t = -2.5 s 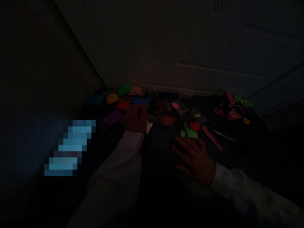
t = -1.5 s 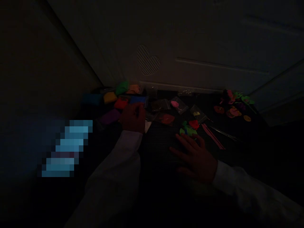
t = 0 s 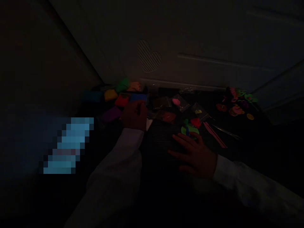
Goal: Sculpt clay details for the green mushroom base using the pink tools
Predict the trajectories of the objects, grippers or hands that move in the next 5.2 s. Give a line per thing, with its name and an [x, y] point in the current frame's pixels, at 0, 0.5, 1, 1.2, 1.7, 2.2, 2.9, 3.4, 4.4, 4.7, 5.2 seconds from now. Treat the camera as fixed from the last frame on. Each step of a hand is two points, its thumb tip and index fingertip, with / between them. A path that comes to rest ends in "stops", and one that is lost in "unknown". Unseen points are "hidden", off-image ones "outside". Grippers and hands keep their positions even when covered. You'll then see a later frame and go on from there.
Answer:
thin pink clay strip: [170, 154] [169, 157] [168, 157] [168, 156] [165, 161] hidden hidden hidden [168, 151] [169, 152] [171, 150]
right hand: [180, 169]/[169, 153] [184, 164]/[174, 151] [173, 160]/[172, 156] [174, 162]/[172, 156] [175, 185]/[165, 159] [176, 183]/[165, 157] [174, 182]/[164, 155] [173, 180]/[163, 155] [173, 159]/[171, 148] [174, 152]/[172, 149] [203, 141]/[202, 136]

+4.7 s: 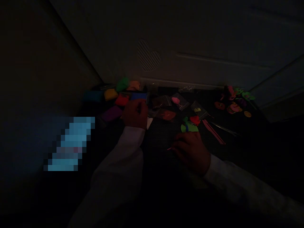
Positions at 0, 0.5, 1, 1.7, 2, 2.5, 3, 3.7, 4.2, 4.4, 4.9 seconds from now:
pink plastic sculpting knife: [213, 132] [213, 132] [213, 129] [219, 129] [212, 133] [190, 148] [187, 145] [183, 145] [181, 147] stops
left hand: [143, 103]/[145, 100] [143, 103]/[144, 100] [143, 103]/[145, 100] [143, 103]/[145, 100] [144, 103]/[146, 100] [145, 104]/[146, 101] [163, 121]/[161, 120] [171, 148]/[169, 147] stops
right hand: [174, 149]/[172, 146] [202, 138]/[202, 133] [216, 133]/[216, 133] [219, 140]/[225, 126] [215, 139]/[209, 129] [193, 154]/[186, 141] [190, 147]/[185, 143] [188, 157]/[185, 150] [186, 158]/[180, 151] stops

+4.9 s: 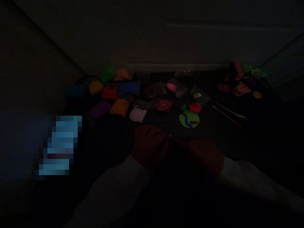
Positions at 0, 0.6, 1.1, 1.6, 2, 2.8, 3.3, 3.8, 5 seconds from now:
pink plastic sculpting knife: [179, 141] [178, 142] [178, 141] [178, 142] [181, 138] [209, 126] [210, 127] [210, 127] [177, 146]
left hand: [167, 140]/[167, 138] [168, 140]/[168, 137] [167, 140]/[166, 136] [165, 136]/[165, 134] [154, 125]/[153, 122] [152, 124]/[148, 117] [172, 130]/[172, 122] [173, 133]/[174, 123] [165, 144]/[165, 140]
right hand: [186, 151]/[179, 144] [184, 151]/[179, 146] [185, 150]/[178, 142] [184, 150]/[174, 143] [191, 149]/[184, 142] [214, 137]/[210, 130] [214, 136]/[210, 128] [213, 136]/[209, 128] [185, 155]/[178, 147]

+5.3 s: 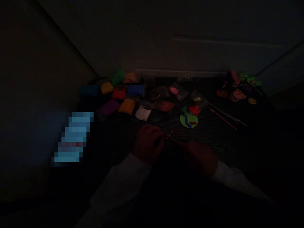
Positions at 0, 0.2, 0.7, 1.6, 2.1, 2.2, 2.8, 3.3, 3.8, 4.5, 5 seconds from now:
thin pink clay strip: [168, 137] [168, 137] [168, 137] [168, 136] [163, 92] [162, 94] hidden hidden hidden hidden hidden
pink plastic sculpting knife: [178, 143] [177, 143] [177, 143] [216, 126] hidden hidden hidden hidden hidden hidden hidden
left hand: [163, 139]/[166, 136] [162, 138]/[167, 134] [163, 137]/[165, 134] [164, 138]/[165, 136] [163, 92]/[163, 90] [163, 96]/[162, 95] [159, 98]/[158, 96] [161, 99]/[159, 92] [160, 99]/[159, 92] [167, 102]/[167, 95] [167, 102]/[165, 95]
right hand: [184, 152]/[177, 144] [184, 152]/[177, 144] [183, 152]/[177, 145] [218, 133]/[218, 126] [190, 109]/[186, 101] [192, 111]/[188, 103] [194, 110]/[191, 102] [195, 110]/[194, 100] [195, 110]/[194, 100] [192, 112]/[191, 103] [191, 113]/[190, 105]

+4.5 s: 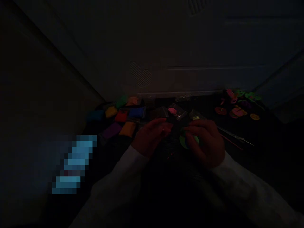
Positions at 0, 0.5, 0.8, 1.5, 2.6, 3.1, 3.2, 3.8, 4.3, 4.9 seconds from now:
thin pink clay strip: hidden hidden hidden [168, 131] hidden hidden hidden hidden [175, 138] hidden
left hand: [164, 128]/[164, 120] [163, 128]/[162, 120] [163, 129]/[162, 120] [163, 128]/[163, 124] [164, 127]/[164, 124] [166, 132]/[165, 123] [166, 131]/[165, 123] [166, 130]/[166, 124] [175, 138]/[173, 122] [159, 124]/[163, 120]
right hand: [189, 137]/[187, 129] [188, 138]/[186, 130] [187, 138]/[186, 130] [188, 139]/[185, 131] [187, 139]/[185, 131] [186, 140]/[185, 132] [187, 140]/[185, 132] [187, 140]/[185, 132] [180, 144]/[178, 137] [206, 123]/[210, 119]

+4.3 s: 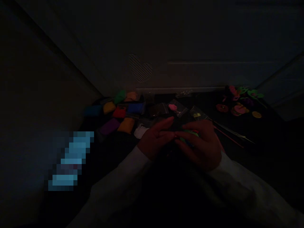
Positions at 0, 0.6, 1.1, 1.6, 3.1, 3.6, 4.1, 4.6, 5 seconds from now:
left hand: [175, 135]/[173, 119] [158, 121]/[162, 116] [158, 122]/[163, 120] [166, 130]/[167, 128] [166, 137]/[167, 125] [161, 127]/[162, 124] [157, 126]/[155, 123] [156, 125]/[155, 117] [151, 122]/[149, 125]
right hand: [180, 141]/[179, 134] [209, 120]/[213, 115] [207, 122]/[207, 116] [204, 124]/[203, 119] [200, 127]/[201, 121] [200, 126]/[201, 120] [213, 117]/[214, 111] [216, 111]/[217, 108] [225, 106]/[221, 108]

